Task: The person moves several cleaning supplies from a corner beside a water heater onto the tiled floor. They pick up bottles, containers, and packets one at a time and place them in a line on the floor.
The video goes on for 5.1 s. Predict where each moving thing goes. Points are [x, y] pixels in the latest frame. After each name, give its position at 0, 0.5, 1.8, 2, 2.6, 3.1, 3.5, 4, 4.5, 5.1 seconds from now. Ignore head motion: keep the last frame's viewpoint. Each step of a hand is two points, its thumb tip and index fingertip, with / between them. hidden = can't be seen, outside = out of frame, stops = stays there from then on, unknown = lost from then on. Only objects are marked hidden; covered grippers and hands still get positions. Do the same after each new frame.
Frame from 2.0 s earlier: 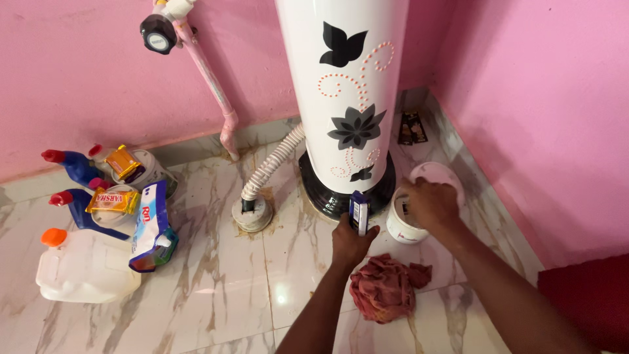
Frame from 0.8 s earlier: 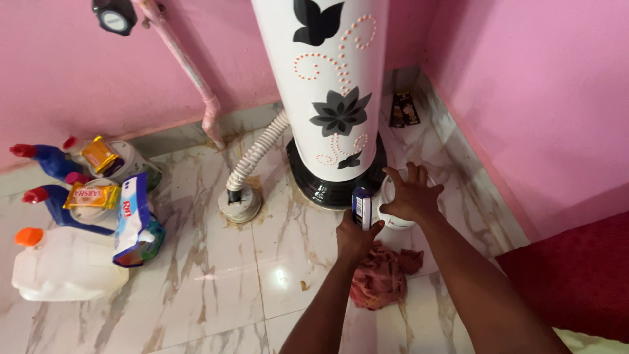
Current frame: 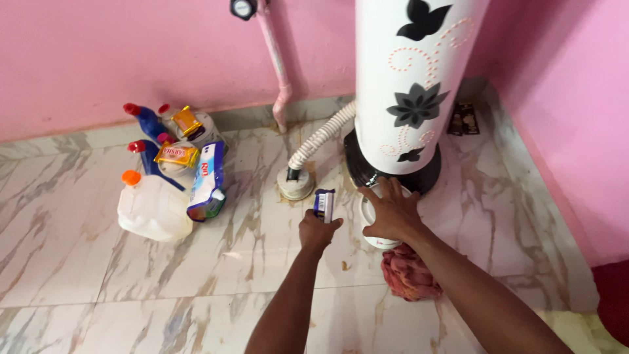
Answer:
white plastic tub: [381, 220] [302, 226] [218, 219] [215, 220] [207, 216] [199, 214] [203, 218] stops
round white tub lid: [383, 211] [306, 220] [215, 214] [214, 215] [203, 212] [193, 209] stops
blue wrapped soap bar: [323, 206] [247, 228] [147, 249] [147, 249] [147, 249] [147, 249] [147, 249] [191, 255] [184, 255] [184, 255]
left hand: [343, 221]/[321, 218] [283, 239]/[264, 242] [208, 220]/[188, 219] [245, 226]/[239, 207] [229, 218]/[228, 198] [218, 212]/[219, 195] [218, 227]/[218, 209] [232, 267]/[233, 263] [235, 253]/[235, 250] [313, 223]/[311, 213]
right hand: [368, 236]/[362, 189] [295, 248]/[285, 204] [255, 234]/[251, 208] [282, 240]/[268, 218] [301, 235]/[289, 228] [285, 237]/[268, 219] [273, 237]/[256, 217] [266, 241]/[248, 222] [273, 237]/[256, 216] [351, 210]/[336, 194]

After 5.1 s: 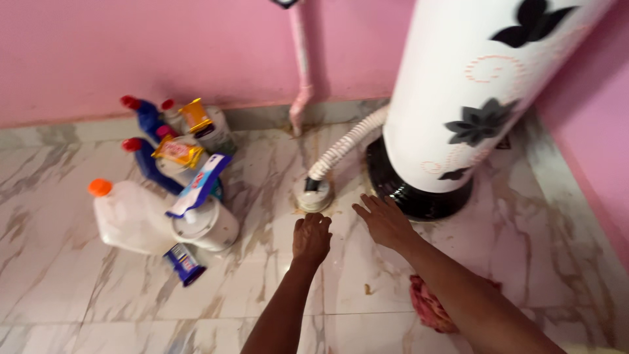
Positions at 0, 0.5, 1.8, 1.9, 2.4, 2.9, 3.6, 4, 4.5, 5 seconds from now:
yellow Varsha soap packet: hidden hidden hidden hidden hidden hidden [500, 182] [501, 199] stops
left hand: [329, 235]/[327, 224] [431, 239]/[435, 202] [478, 178]/[478, 161] [478, 178]/[474, 164] [480, 180]/[474, 168] [479, 178]/[474, 166] [484, 179]/[478, 168] [478, 190]/[475, 174] [477, 195]/[480, 186] [482, 195]/[491, 185]
right hand: [372, 222]/[356, 204] [448, 230]/[435, 215] [460, 150]/[468, 128] [457, 147]/[464, 126] [477, 147]/[472, 130] [464, 143]/[456, 136] [496, 200]/[497, 201] [503, 179]/[507, 157] [492, 176]/[496, 139] [494, 175]/[496, 145]

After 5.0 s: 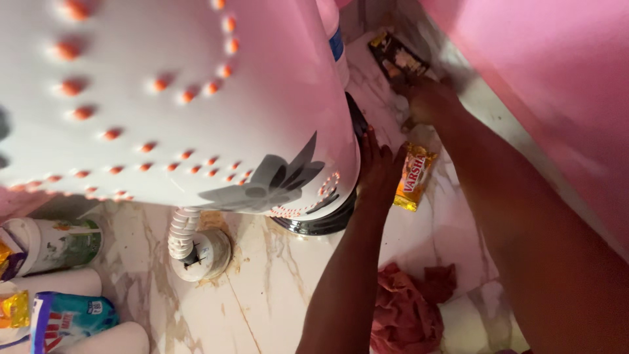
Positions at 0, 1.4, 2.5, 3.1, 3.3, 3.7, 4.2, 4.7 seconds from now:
yellow Varsha soap packet: [414, 176] [357, 287] outside outside outside outside outside outside
black printed packet: [398, 57] [436, 218] [360, 350] outside outside outside outside outside
left hand: [396, 164]/[402, 146] [367, 295]/[340, 251] outside/[209, 351] outside outside/[191, 350] [164, 346]/[168, 322] outside outside
right hand: [405, 123]/[391, 84] [425, 240]/[433, 206] [391, 298]/[364, 268] outside outside/[184, 352] [209, 341]/[202, 315] outside/[132, 344] outside

